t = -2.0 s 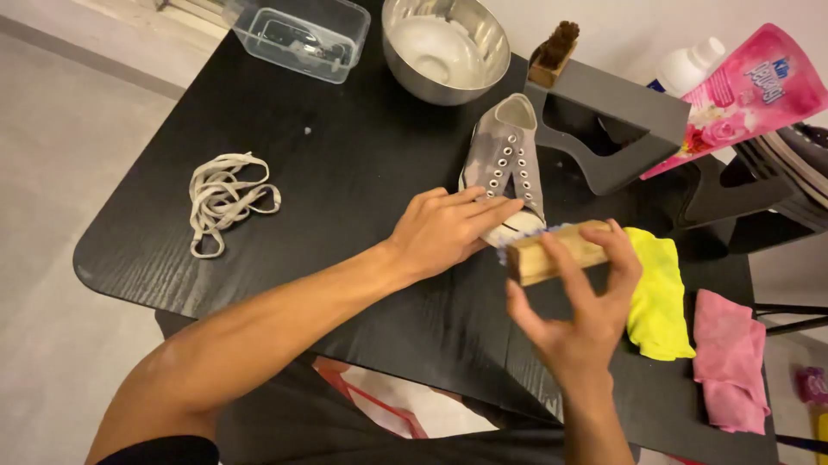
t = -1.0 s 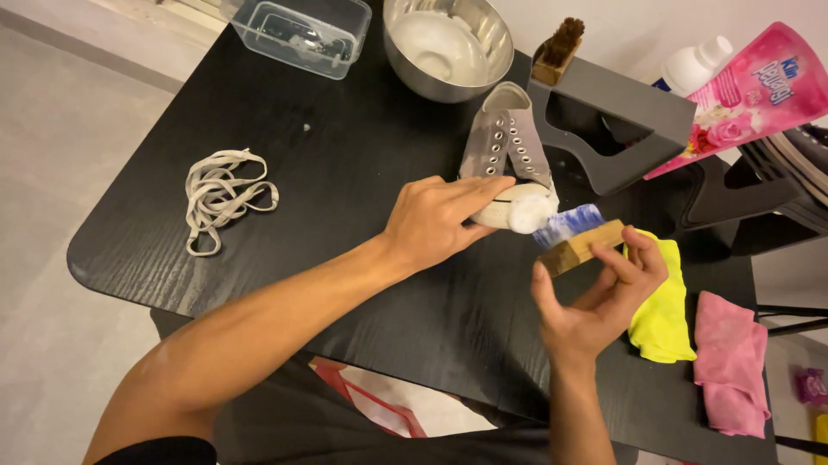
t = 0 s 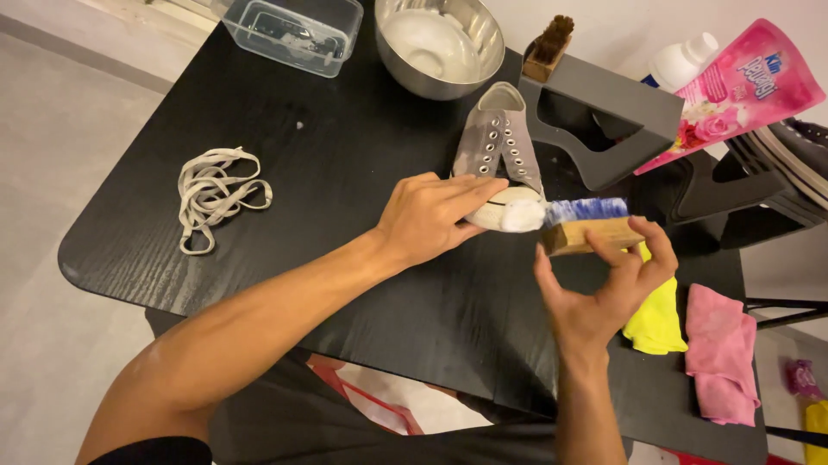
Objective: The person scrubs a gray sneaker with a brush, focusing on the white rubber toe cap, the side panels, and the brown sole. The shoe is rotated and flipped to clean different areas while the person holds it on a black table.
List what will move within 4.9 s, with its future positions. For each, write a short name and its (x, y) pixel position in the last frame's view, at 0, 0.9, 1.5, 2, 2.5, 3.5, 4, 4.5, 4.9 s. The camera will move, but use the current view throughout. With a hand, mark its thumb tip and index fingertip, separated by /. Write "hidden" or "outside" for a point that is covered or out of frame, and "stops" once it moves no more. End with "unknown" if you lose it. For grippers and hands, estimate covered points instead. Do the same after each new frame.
gray canvas sneaker: (499, 161) (498, 161) (496, 160) (497, 156) (500, 154) (514, 149) (506, 157) (508, 169) (507, 171)
wooden brush with blue bristles: (589, 226) (555, 251) (589, 235) (555, 247) (570, 234) (576, 219) (567, 227) (551, 250) (581, 234)
left hand: (485, 218)/(501, 184) (480, 222)/(505, 190) (477, 222)/(505, 189) (481, 210)/(502, 178) (492, 208)/(500, 171) (490, 211)/(501, 162) (482, 218)/(497, 178) (487, 226)/(510, 202) (481, 228)/(511, 208)
right hand: (546, 242)/(593, 237) (508, 275)/(546, 255) (550, 248)/(596, 229) (502, 270)/(546, 273) (516, 249)/(556, 262) (518, 234)/(561, 245) (524, 258)/(570, 231) (508, 271)/(533, 242) (546, 251)/(577, 209)

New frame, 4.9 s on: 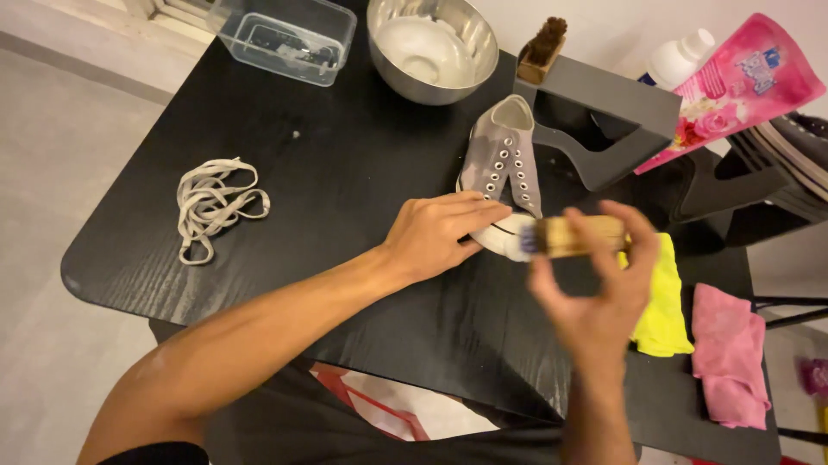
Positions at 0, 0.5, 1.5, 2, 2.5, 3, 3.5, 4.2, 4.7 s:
wooden brush with blue bristles: (576, 236) (595, 230) (586, 214) (542, 252) (572, 230) (587, 243) (565, 253) (601, 241) (546, 233)
left hand: (478, 232)/(506, 211) (484, 221)/(505, 186) (481, 223)/(503, 192) (478, 233)/(506, 199) (490, 223)/(502, 192) (481, 218)/(504, 186) (481, 219)/(501, 185) (483, 222)/(502, 190) (480, 221)/(500, 192)
right hand: (542, 254)/(570, 211) (582, 248)/(622, 221) (579, 232)/(605, 199) (497, 272)/(516, 253) (560, 248)/(601, 212) (553, 263)/(602, 255) (518, 263)/(553, 258) (544, 257)/(579, 238) (505, 253)/(527, 218)

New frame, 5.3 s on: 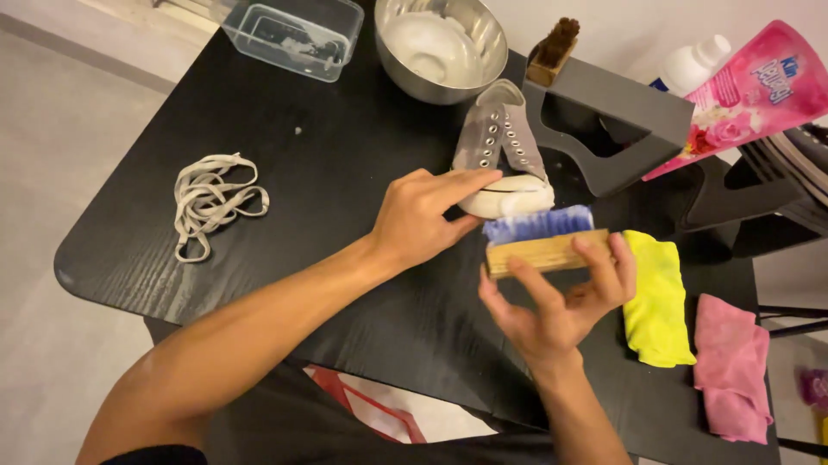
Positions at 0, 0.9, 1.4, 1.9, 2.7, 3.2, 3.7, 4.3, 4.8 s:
gray canvas sneaker: (502, 155) (508, 177) (523, 170) (513, 168) (534, 190) (506, 188) (528, 201) (523, 199) (505, 191)
wooden brush with blue bristles: (543, 243) (585, 237) (612, 187) (587, 187) (608, 198) (612, 197) (585, 204) (615, 200) (629, 196)
left hand: (480, 211)/(496, 174) (478, 228)/(503, 208) (473, 210)/(473, 174) (472, 219)/(450, 189) (474, 234)/(466, 202) (450, 219)/(436, 192) (468, 242)/(452, 214) (463, 235)/(451, 208) (451, 219)/(434, 189)
right hand: (490, 258)/(516, 265) (578, 272)/(611, 229) (610, 206)/(644, 179) (568, 199)/(610, 174) (571, 219)/(603, 188) (573, 214)/(604, 187) (562, 217)/(596, 184) (581, 213)/(615, 185) (594, 212)/(618, 191)

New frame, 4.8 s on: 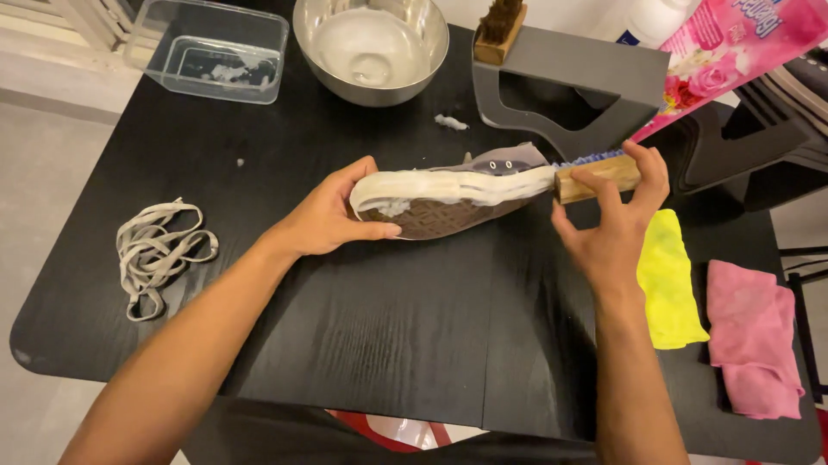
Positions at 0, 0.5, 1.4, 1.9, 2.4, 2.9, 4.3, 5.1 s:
gray canvas sneaker: (453, 194) (464, 198) (497, 209) (496, 205) (494, 206) (461, 207) stops
wooden brush with blue bristles: (595, 176) (582, 180) (530, 225) (517, 234) (541, 209) (573, 191) (604, 181) (607, 186)
left hand: (398, 233)/(376, 204) (398, 240)/(381, 210) (444, 272)/(425, 238) (436, 264)/(418, 232) (446, 265)/(426, 232) (407, 243)/(390, 212) (394, 220)/(382, 189) (391, 215)/(384, 183)
right hand: (562, 197)/(580, 173) (581, 194)/(597, 159) (494, 254)/(520, 202) (474, 267)/(503, 217) (513, 234)/(545, 185) (543, 211)/(570, 173) (636, 175)/(629, 162) (649, 175)/(635, 167)

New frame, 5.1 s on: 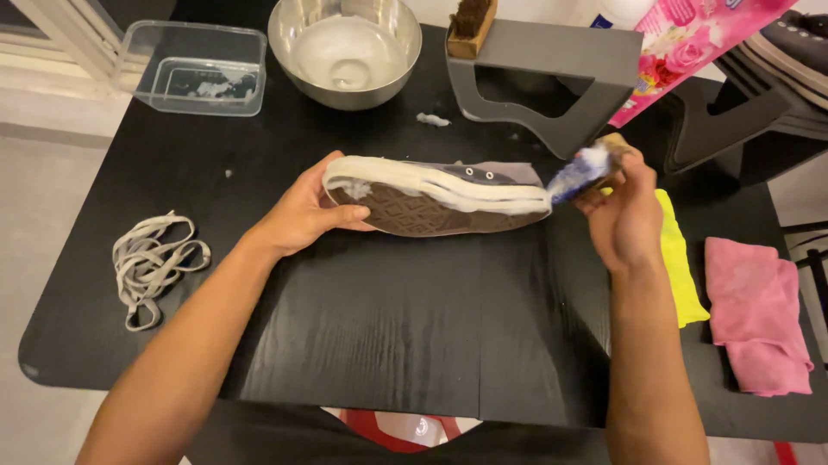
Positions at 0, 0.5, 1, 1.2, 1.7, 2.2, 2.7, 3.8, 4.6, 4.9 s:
gray canvas sneaker: (437, 195) (441, 195) (438, 196) (435, 199) (442, 198) (437, 189) (439, 188) (456, 205) (437, 194) (437, 194)
wooden brush with blue bristles: (587, 169) (568, 175) (562, 175) (547, 180) (538, 185) (555, 179) (576, 169) (529, 187) (568, 175) (576, 177)
left hand: (371, 212)/(362, 182) (378, 214)/(367, 183) (385, 218)/(372, 190) (387, 222)/(371, 194) (396, 227)/(379, 201) (393, 217)/(377, 189) (388, 217)/(372, 189) (416, 248)/(392, 222) (377, 221)/(364, 194) (375, 217)/(361, 187)
right hand: (627, 155)/(613, 149) (568, 177)/(580, 151) (547, 186)/(566, 151) (527, 199)/(547, 162) (502, 210)/(528, 174) (524, 205)/(527, 181) (574, 173)/(593, 148) (516, 201)/(538, 164) (581, 171)/(583, 154) (596, 167)/(594, 154)

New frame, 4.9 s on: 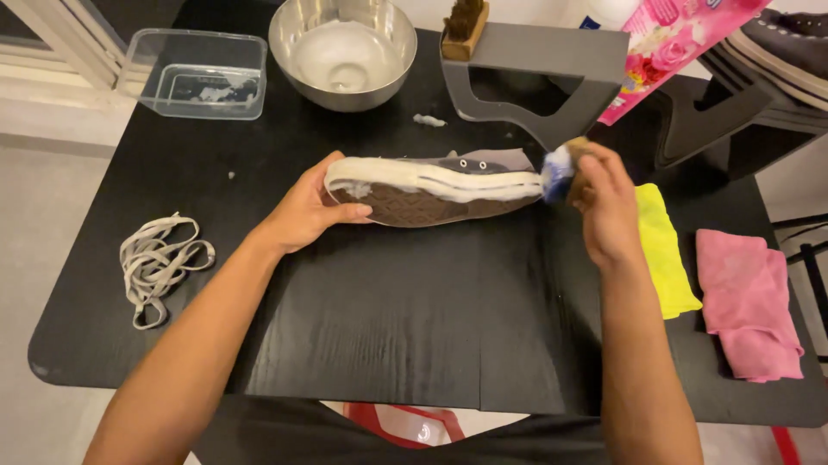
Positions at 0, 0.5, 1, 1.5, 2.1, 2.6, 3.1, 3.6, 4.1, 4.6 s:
gray canvas sneaker: (433, 189) (434, 188) (432, 184) (431, 181) (432, 183) (432, 185) (439, 185) (436, 186) (446, 181) (449, 182)
wooden brush with blue bristles: (567, 171) (573, 167) (574, 166) (579, 164) (560, 161) (541, 161) (545, 160) (520, 172) (533, 167) (509, 179)
left hand: (374, 212)/(359, 183) (375, 213)/(360, 188) (369, 203)/(361, 171) (369, 200)/(363, 163) (371, 202)/(364, 170) (380, 209)/(367, 179) (388, 219)/(369, 194) (388, 216)/(368, 191) (400, 224)/(380, 198) (400, 227)/(384, 198)
right hand: (585, 161)/(583, 148) (598, 154)/(593, 145) (605, 152)/(593, 148) (607, 153)/(599, 147) (576, 160)/(579, 140) (526, 172)/(548, 138) (520, 178)/(545, 148) (497, 189)/(523, 155) (514, 182)/(542, 149) (485, 202)/(525, 165)

